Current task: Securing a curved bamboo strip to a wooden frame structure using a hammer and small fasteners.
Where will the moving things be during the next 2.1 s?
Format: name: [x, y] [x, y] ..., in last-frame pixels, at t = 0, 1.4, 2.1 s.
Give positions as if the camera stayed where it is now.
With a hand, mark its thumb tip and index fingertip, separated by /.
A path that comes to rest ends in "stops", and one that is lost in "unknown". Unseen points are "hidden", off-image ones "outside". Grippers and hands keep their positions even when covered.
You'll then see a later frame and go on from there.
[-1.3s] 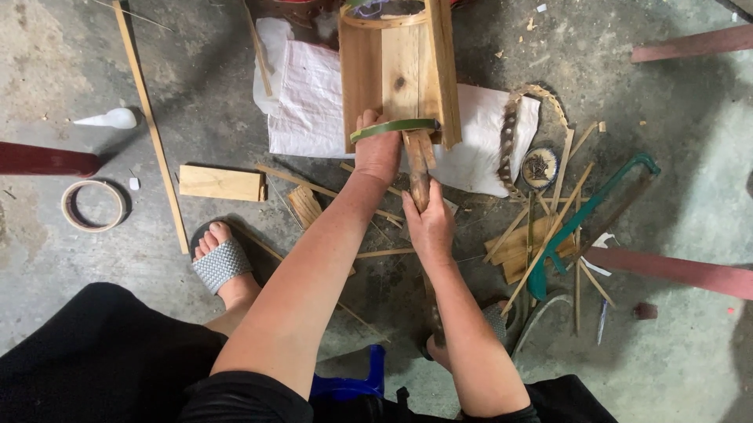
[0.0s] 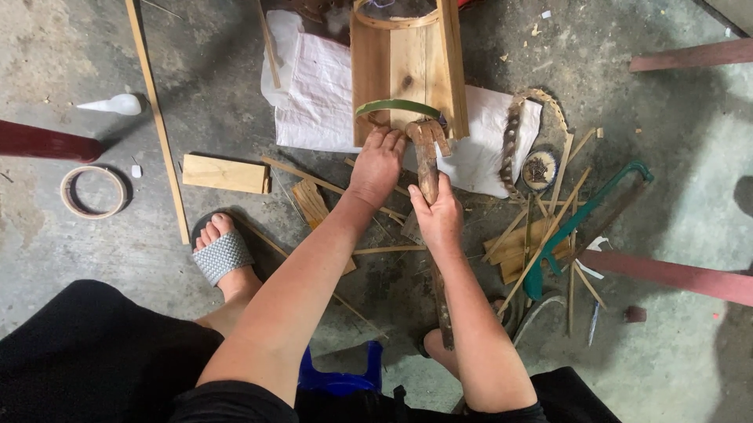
claw hammer with wooden handle: [429, 188] [453, 212] [447, 208]
left hand: [400, 149]/[405, 136] [397, 132]/[400, 134] [391, 131]/[396, 133]
right hand: [411, 187]/[430, 173] [435, 208]/[441, 214] [441, 190]/[458, 173]

